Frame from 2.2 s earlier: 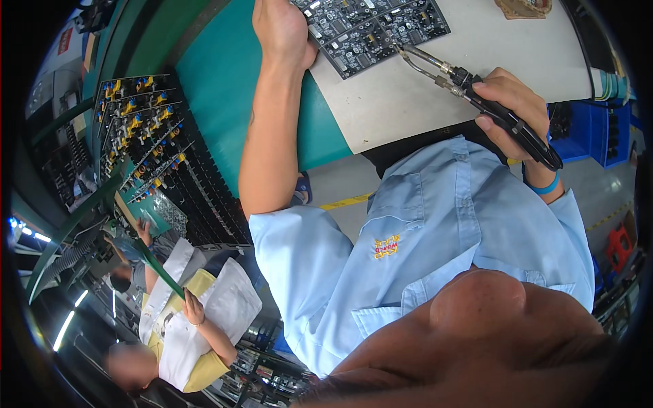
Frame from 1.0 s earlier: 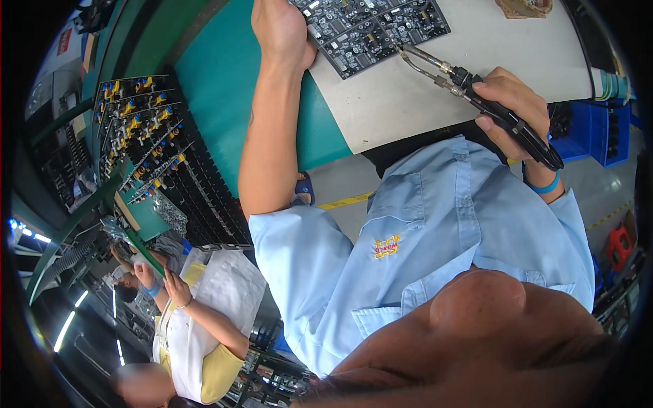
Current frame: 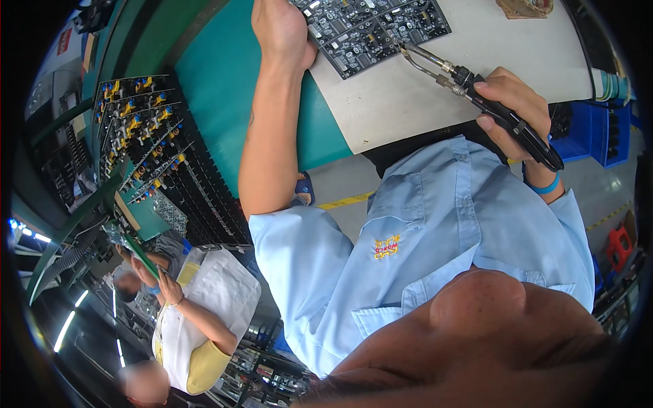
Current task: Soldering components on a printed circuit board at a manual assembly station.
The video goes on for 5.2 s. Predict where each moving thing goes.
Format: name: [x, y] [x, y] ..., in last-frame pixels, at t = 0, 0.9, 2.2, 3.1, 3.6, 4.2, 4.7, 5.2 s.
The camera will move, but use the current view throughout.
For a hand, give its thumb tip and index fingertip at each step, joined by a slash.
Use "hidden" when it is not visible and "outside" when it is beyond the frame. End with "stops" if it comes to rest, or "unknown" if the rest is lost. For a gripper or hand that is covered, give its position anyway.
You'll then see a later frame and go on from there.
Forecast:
black soldering iron with solder feeder: [488, 104] [491, 96] [491, 85] [489, 83] [489, 83] [488, 84] [488, 86] [482, 90]
right hand: [476, 120]/[473, 88] [476, 112]/[473, 75] [482, 100]/[477, 63] [477, 97]/[471, 59] [476, 99]/[471, 60] [476, 97]/[472, 60] [476, 99]/[471, 62] [466, 95]/[462, 61]

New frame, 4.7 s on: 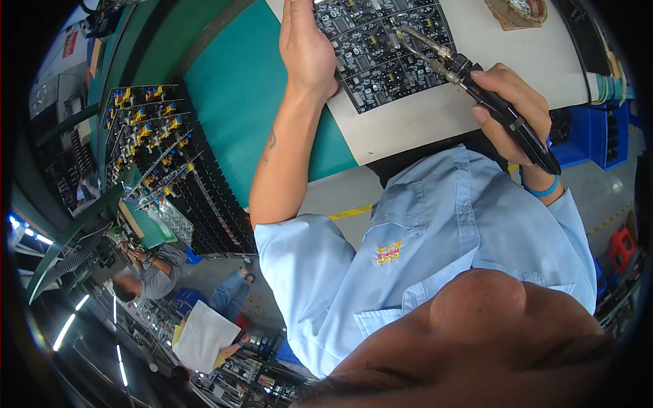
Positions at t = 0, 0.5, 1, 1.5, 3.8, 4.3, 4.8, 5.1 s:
black soldering iron with solder feeder: [486, 97] [480, 101] [482, 108] [493, 104] [482, 85] stops
black circuit board panel: [384, 48] [374, 37] [374, 38] [372, 39] hidden [375, 40] stops
right hand: [475, 110]/[470, 75] [466, 106]/[462, 74] [466, 109]/[465, 80] [477, 112]/[480, 84] [470, 99]/[464, 64] stops

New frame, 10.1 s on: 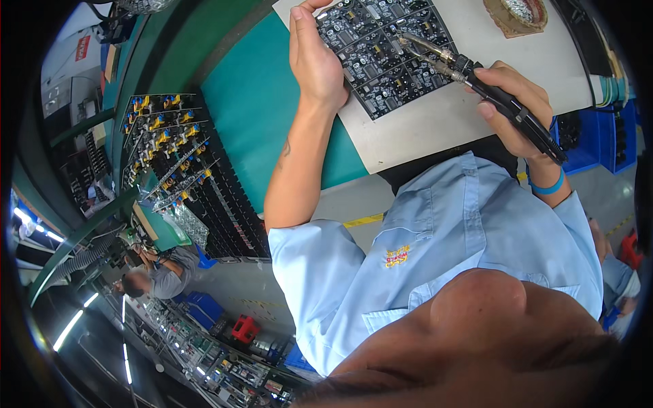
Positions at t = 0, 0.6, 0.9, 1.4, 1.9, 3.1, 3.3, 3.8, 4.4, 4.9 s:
black soldering iron with solder feeder: [491, 94] [489, 99] [542, 88] [539, 69] [536, 69] [526, 58] stops
black circuit board panel: [385, 55] [385, 55] [388, 50] [387, 44] [349, 40] [259, 58] stops
right hand: [480, 108]/[473, 74] [482, 114]/[475, 79] [527, 110]/[531, 78] [535, 81]/[541, 51] [526, 79]/[528, 49] [521, 69]/[518, 42] [519, 64]/[514, 37] [524, 63]/[519, 36] [523, 63]/[521, 36] [520, 60]/[515, 33]

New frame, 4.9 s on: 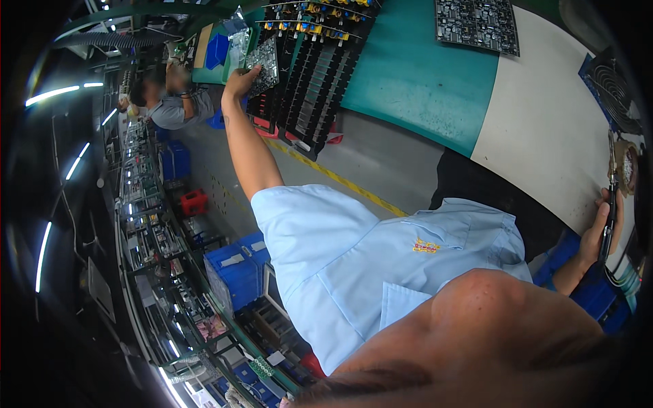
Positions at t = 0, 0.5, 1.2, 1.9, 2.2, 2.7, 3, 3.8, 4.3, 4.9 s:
black soldering iron with solder feeder: [612, 202] [612, 197] [611, 201] [608, 224] [608, 229] [604, 225] [606, 225] [604, 218] [602, 220] [602, 223]
black circuit board panel: [262, 66] [244, 72] [204, 98] [606, 158] [576, 177] [588, 187] [592, 187] [575, 180] [579, 185] [587, 200]
left hand: [256, 65]/[243, 74] [231, 64]/[231, 69] [174, 84]/[171, 81] [579, 154]/[595, 157] [547, 196]/[564, 186] [552, 197]/[554, 133] [552, 191]/[551, 120] [552, 209]/[549, 140] [551, 183]/[541, 115] [541, 184]/[551, 140]
right hand: [607, 202]/[617, 186] [606, 199]/[617, 183] [606, 202]/[616, 185] [598, 217]/[616, 206] [598, 221]/[615, 207] [592, 216]/[607, 206] [592, 217]/[607, 207] [582, 215]/[607, 203] [584, 213]/[607, 202] [581, 219]/[606, 214]

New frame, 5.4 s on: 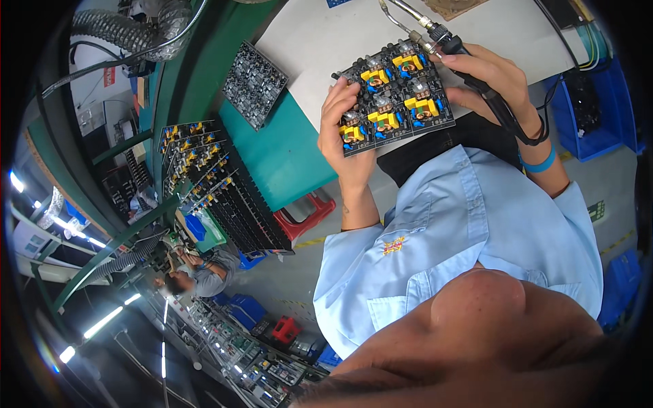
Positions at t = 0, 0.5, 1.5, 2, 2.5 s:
black soldering iron with solder feeder: [465, 66] [486, 50] [478, 68] [468, 64] [479, 58]
black circuit board panel: [393, 98] [377, 68] [368, 67] [369, 64] [363, 65]
left hand: [381, 116]/[354, 99] [356, 97]/[347, 76] [327, 58]/[328, 44] [326, 59]/[327, 43] [301, 55]/[318, 45]
right hand: [450, 91]/[445, 60] [459, 78]/[469, 36] [457, 85]/[455, 57] [461, 82]/[452, 60] [465, 71]/[460, 39]

